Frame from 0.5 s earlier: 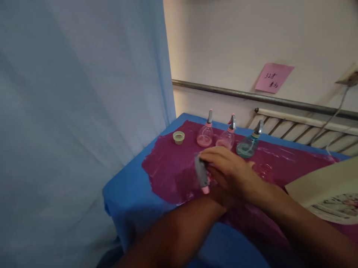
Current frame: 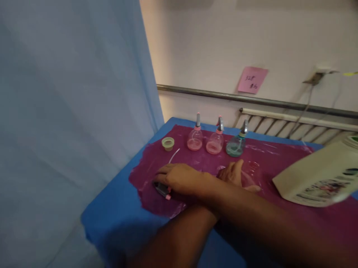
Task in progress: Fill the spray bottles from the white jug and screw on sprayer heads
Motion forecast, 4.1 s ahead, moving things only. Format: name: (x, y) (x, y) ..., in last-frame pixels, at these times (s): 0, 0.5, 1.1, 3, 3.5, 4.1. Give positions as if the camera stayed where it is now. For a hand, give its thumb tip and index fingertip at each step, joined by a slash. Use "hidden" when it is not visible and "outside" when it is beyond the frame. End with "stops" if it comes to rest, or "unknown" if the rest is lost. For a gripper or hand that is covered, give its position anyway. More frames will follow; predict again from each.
clear pink spray bottle: (250, 178) (247, 165) (245, 171) (242, 163) (232, 158) (230, 157)
grey and pink sprayer head: (186, 182) (178, 182) stops
white jug with green spout: (322, 176) (322, 176) (322, 176) hidden (351, 155) (326, 160)
left hand: (258, 193)/(243, 160) (250, 180)/(239, 155) (252, 177)/(237, 154) (248, 171)/(237, 148) (238, 163)/(225, 141) (234, 163)/(223, 143)

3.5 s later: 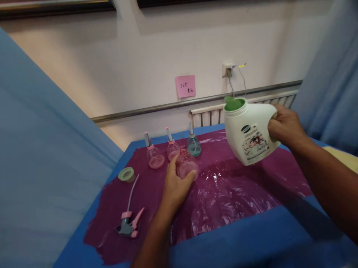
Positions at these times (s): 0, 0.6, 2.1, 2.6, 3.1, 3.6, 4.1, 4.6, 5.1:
clear pink spray bottle: (187, 167) (187, 167) (180, 161) (179, 162) (181, 161) (182, 160) (183, 159) stops
white jug with green spout: (252, 132) (242, 142) (238, 151) stops
left hand: (192, 170)/(178, 154) (192, 171)/(179, 156) (183, 171)/(176, 153) (177, 174)/(178, 151) (175, 173)/(181, 150) (175, 172)/(182, 150) (174, 172)/(184, 149) stops
right hand: (263, 122)/(261, 118) (250, 128)/(248, 125) (235, 136)/(235, 137) (235, 137)/(233, 137) stops

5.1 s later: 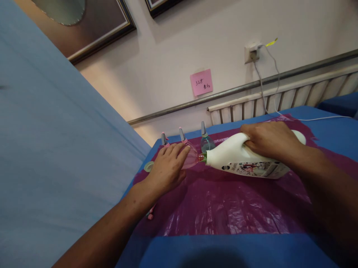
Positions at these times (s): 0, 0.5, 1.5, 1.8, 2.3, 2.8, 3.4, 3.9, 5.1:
clear pink spray bottle: (191, 158) (192, 158) (193, 158) (193, 158) (195, 159) (198, 159) (195, 157) (199, 171) (197, 180)
white jug with green spout: (249, 156) (249, 156) (248, 157) (248, 157) (248, 156) (248, 156) (250, 155) (255, 152) (273, 140)
left hand: (180, 170)/(192, 149) (180, 168)/(190, 149) (180, 166)/(191, 149) (179, 165)/(192, 149) (180, 161)/(195, 148) (186, 156)/(200, 149) (181, 161)/(193, 147) (203, 176)/(193, 159) (212, 184)/(201, 164)
right hand: (249, 138)/(248, 138) (248, 139)/(248, 139) (247, 139)/(247, 139) (247, 140)/(245, 139) (247, 140)/(245, 140) (247, 139)/(245, 139) (248, 138)/(247, 138) (255, 134)/(257, 136) (289, 126)/(281, 124)

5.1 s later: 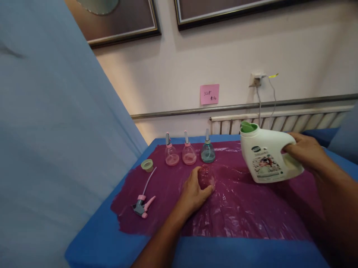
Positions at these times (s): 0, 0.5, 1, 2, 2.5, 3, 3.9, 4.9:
clear pink spray bottle: (206, 179) (199, 189) (193, 190) (193, 190) (193, 190) (193, 190) (200, 182) (202, 184)
grey and pink sprayer head: (140, 206) (140, 206) (143, 209) (203, 183) (203, 178) (222, 141) (210, 159) (211, 162)
white jug with green spout: (268, 155) (274, 156) (282, 158) stops
left hand: (212, 188)/(202, 168) (214, 196)/(202, 169) (142, 200)/(143, 200) (207, 164)/(204, 155) (201, 153)/(206, 154) (199, 162)/(197, 153) (211, 170)/(204, 161) (211, 170)/(206, 164)

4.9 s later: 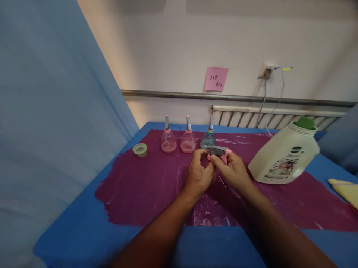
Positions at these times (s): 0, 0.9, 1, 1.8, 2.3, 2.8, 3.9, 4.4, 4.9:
clear pink spray bottle: (213, 174) (220, 172) (221, 172) (221, 171) (220, 172) (219, 172) (218, 173) (216, 176) (213, 172)
left hand: (214, 160)/(209, 154) (212, 157)/(210, 153) (212, 157)/(211, 153) (213, 158)/(214, 154) (216, 158)/(215, 157) (217, 158)/(215, 156) (215, 159)/(217, 158) (216, 161)/(218, 153) (215, 177)/(213, 153)
right hand: (211, 156)/(210, 155) (216, 156)/(216, 147) (218, 155)/(219, 141) (219, 152)/(216, 145) (220, 153)/(217, 146) (220, 152)/(217, 146) (220, 152)/(219, 141) (222, 150)/(224, 139) (232, 156)/(231, 158)

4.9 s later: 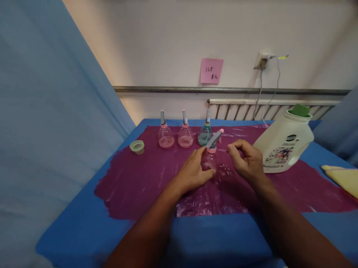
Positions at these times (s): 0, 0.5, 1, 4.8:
clear pink spray bottle: (209, 164) (208, 157) (226, 138) (234, 134)
grey and pink sprayer head: (214, 140) (215, 135) (230, 121) (237, 115)
left hand: (212, 169)/(210, 146) (206, 163)/(206, 144) (212, 163)/(209, 145) unknown
right hand: (228, 147)/(228, 150) (206, 157)/(210, 147) (226, 127)/(229, 129) (227, 196)/(226, 200)

